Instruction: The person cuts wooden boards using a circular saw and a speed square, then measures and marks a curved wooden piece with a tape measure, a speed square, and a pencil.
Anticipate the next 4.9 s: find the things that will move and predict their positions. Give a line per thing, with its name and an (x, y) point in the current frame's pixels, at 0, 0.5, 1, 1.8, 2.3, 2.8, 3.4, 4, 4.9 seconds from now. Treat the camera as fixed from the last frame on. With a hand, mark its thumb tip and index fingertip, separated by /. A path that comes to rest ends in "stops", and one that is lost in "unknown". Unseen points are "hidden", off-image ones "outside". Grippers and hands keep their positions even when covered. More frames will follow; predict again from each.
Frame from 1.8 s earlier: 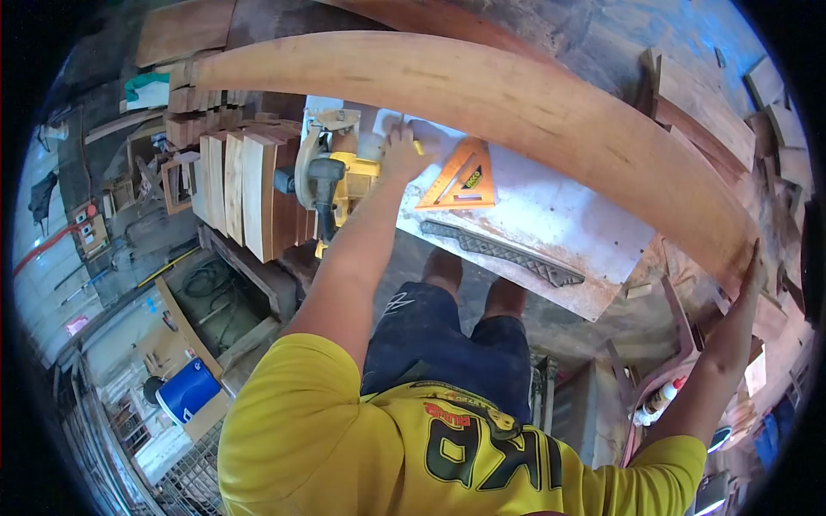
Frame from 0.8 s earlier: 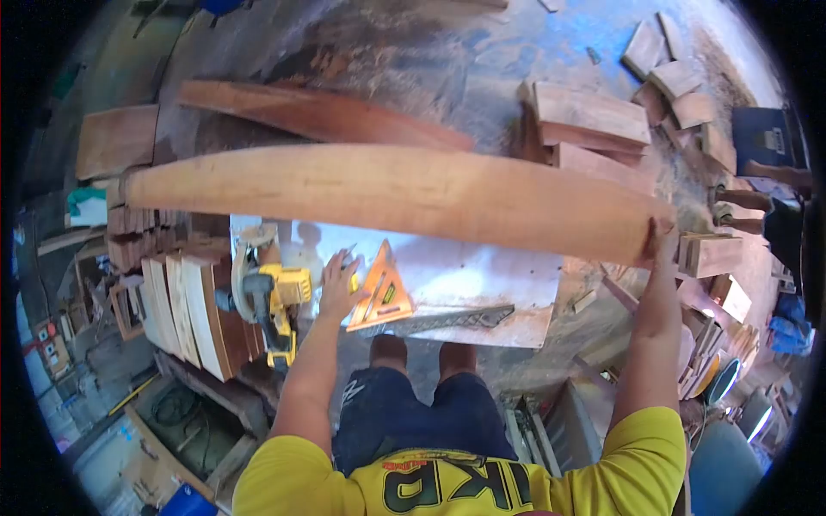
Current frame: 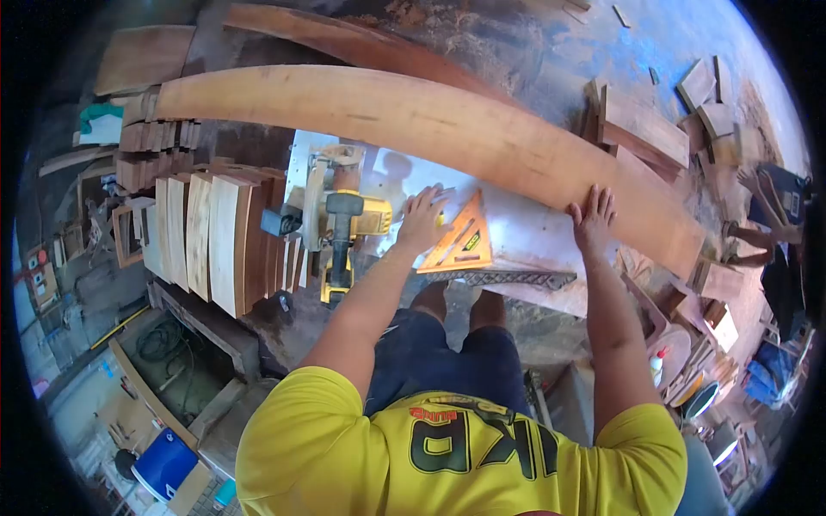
long wooden plank: (441, 124) (441, 124) (441, 124) (441, 124) (417, 133) (409, 139) (406, 150) (398, 143) (422, 142)
yellow tape measure: (438, 218) (440, 218) (441, 219) (430, 236) stops
left hand: (449, 231)/(448, 198) (438, 236)/(433, 208) (440, 246)/(438, 219) (398, 238)/(386, 213) (358, 88)/(348, 73) (363, 92)/(352, 83) (360, 94)/(351, 86) (356, 92)/(349, 82) (340, 318)/(390, 268)
right hand: (573, 204)/(598, 186) (572, 206)/(594, 190) (564, 212)/(581, 201) (555, 184)/(578, 165) (545, 176)/(568, 158) (548, 177)/(568, 161) (547, 178)/(568, 160) (546, 178)/(567, 160) (498, 316)/(507, 282)

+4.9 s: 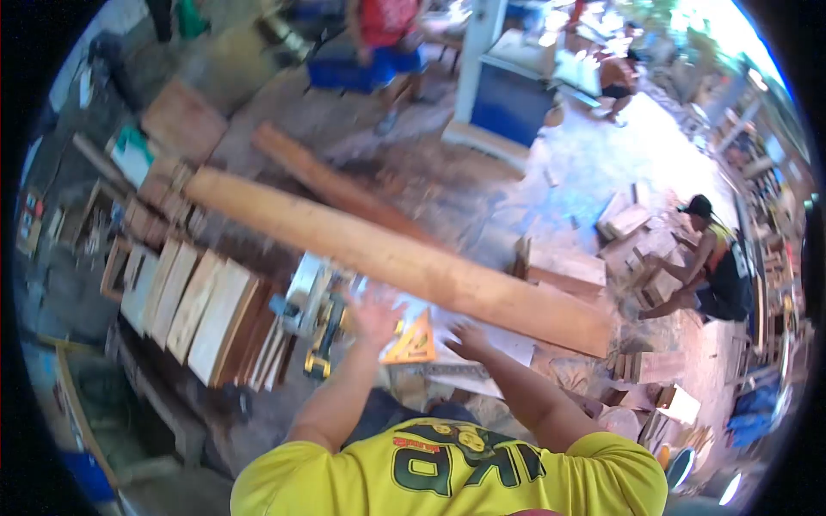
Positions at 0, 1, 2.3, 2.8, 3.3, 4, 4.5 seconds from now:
left hand: (345, 290)/(376, 280) (289, 400)/(289, 391) (351, 489)/(340, 476) (322, 435)/(316, 422) (305, 334)/(309, 313) (323, 428)/(316, 416) (350, 423)/(341, 410)
right hand: (444, 345)/(449, 325) (499, 494)/(513, 485) (532, 489)/(534, 489) (505, 473)/(510, 471) (484, 477)/(489, 475) (514, 444)/(519, 444) (526, 420)/(528, 420)

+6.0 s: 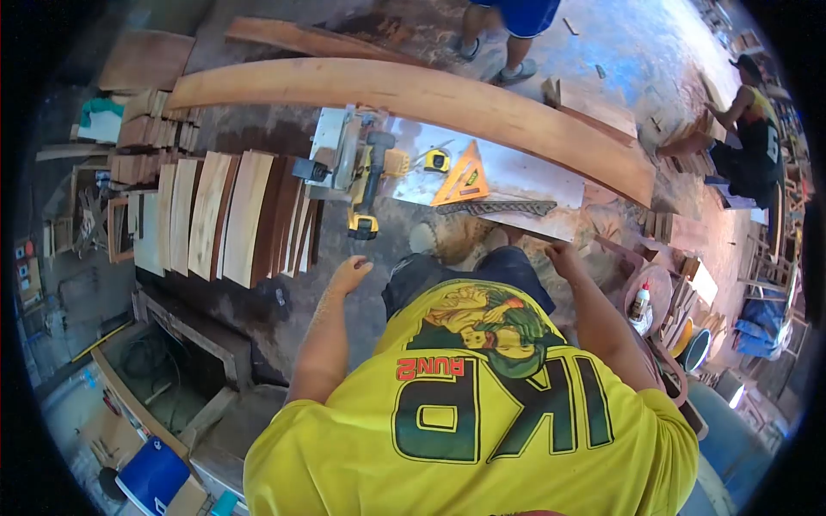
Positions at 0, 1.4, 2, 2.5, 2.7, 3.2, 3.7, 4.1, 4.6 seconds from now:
orange speed square: (465, 179) (465, 179) (467, 182) (374, 224) (349, 239) (327, 318) (347, 345) (330, 310) (336, 229)
yellow and black circular saw: (366, 165) (366, 165) (366, 165) (366, 165) (366, 165) (367, 165) (371, 162) (399, 186) (523, 255)
left hand: (371, 266)/(364, 258) (383, 258)/(377, 246) (354, 299)/(347, 287) (397, 261)/(360, 206) (377, 277)/(337, 232) (354, 330)/(319, 314) (367, 356)/(346, 342) (351, 321)/(328, 304) (352, 255)/(328, 226)
right hand: (546, 249)/(550, 250) (493, 201)/(499, 192) (478, 183)/(482, 189) (391, 227)/(395, 225) (360, 235)/(368, 241) (352, 206)/(363, 199) (364, 181)/(368, 181) (396, 194)/(397, 189) (528, 286)/(532, 275)

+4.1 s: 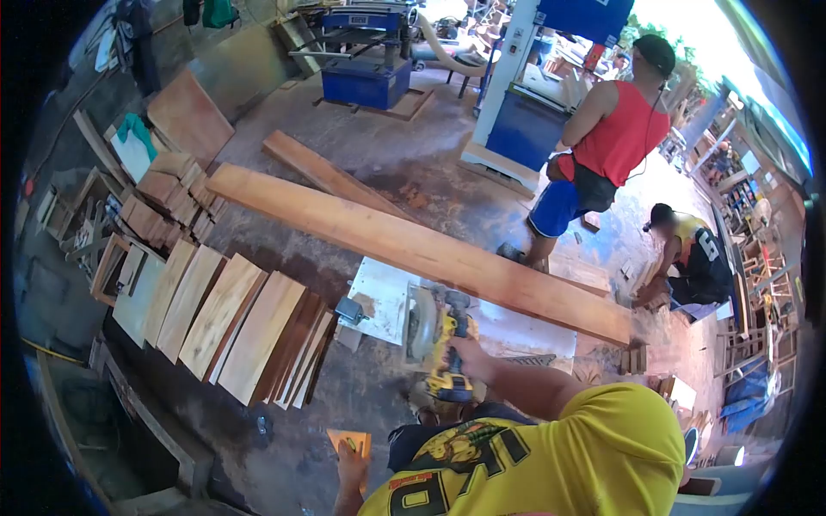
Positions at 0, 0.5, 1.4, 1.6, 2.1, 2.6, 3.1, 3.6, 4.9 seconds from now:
orange speed square: (350, 445) (379, 368) (398, 299) (398, 299) (398, 299) hidden hidden hidden (399, 301)
yellow and black circular saw: (443, 338) (550, 387) hidden hidden hidden hidden hidden hidden (495, 452)
left hand: (371, 458)/(347, 439) (396, 393)/(371, 364) (507, 324)/(514, 322) (421, 461)/(490, 495) unknown
right hand: (447, 343)/(448, 339) (559, 407)/(559, 399) (498, 474)/(502, 473) (489, 481)/(493, 479) (474, 507)/(477, 505) (431, 504)/(436, 503) (406, 490)/(412, 491) (449, 487)/(453, 488) (492, 477)/(495, 481)

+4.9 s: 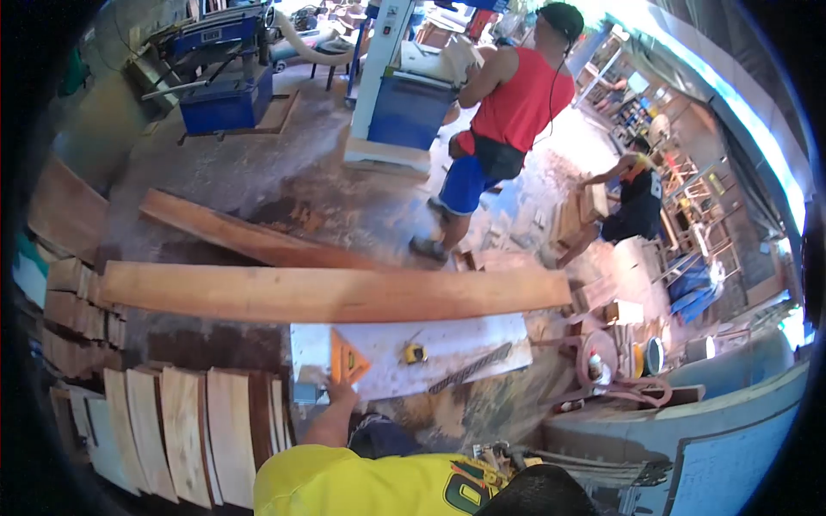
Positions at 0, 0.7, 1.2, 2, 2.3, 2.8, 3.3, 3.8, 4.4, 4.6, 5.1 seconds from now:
orange speed square: (346, 360) (344, 353) (382, 381) (449, 404) (503, 363) (561, 306) (560, 297) stops
yellow and black circular saw: (503, 461) (495, 431) (506, 427) (551, 450) (574, 443) (612, 368) (599, 311) (596, 308) stops
left hand: (360, 397)/(346, 378) (348, 372)/(343, 364) (363, 402)/(365, 392) (438, 428)/(434, 415) (489, 383)/(486, 373) (547, 319)/(548, 311) (550, 312)/(552, 303) (553, 305)/(556, 290) (560, 288)/(554, 270) (561, 280)/(551, 266) (561, 279)/(551, 265)
right hand: (511, 478)/(514, 479) (503, 448)/(509, 452) (519, 445)/(520, 442) (552, 457)/(553, 457) (576, 448)/(576, 450) (618, 377)/(617, 378) (606, 322)/(603, 322) (602, 316)/(602, 317) stops

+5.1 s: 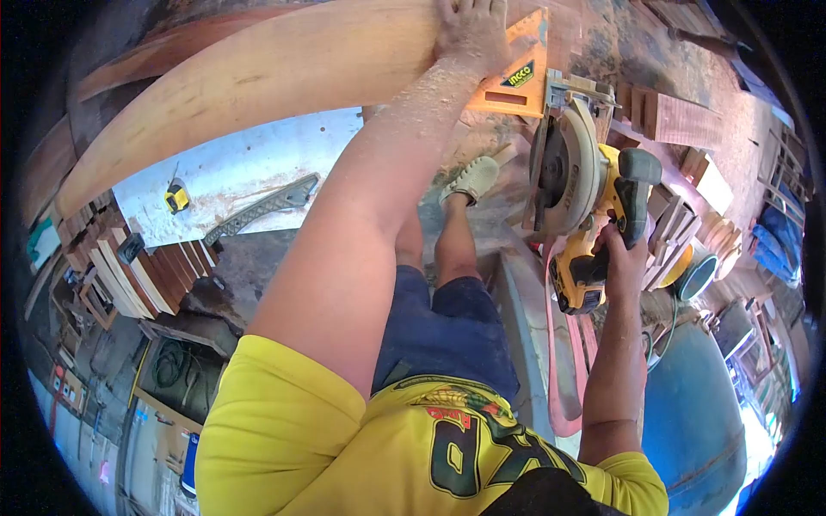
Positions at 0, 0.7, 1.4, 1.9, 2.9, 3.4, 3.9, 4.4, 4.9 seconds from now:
yellow and black circular saw: (596, 184) (597, 184) (597, 185) (597, 183) (597, 185) (597, 186) (600, 172) (608, 155) (608, 139)
right hand: (612, 223)/(610, 216) (646, 220)/(609, 219) (643, 223)/(606, 220) (649, 220)/(608, 218) (647, 217)/(607, 216) (640, 222)/(607, 221) (646, 211)/(611, 210) (661, 187)/(622, 193) (663, 168)/(624, 174)

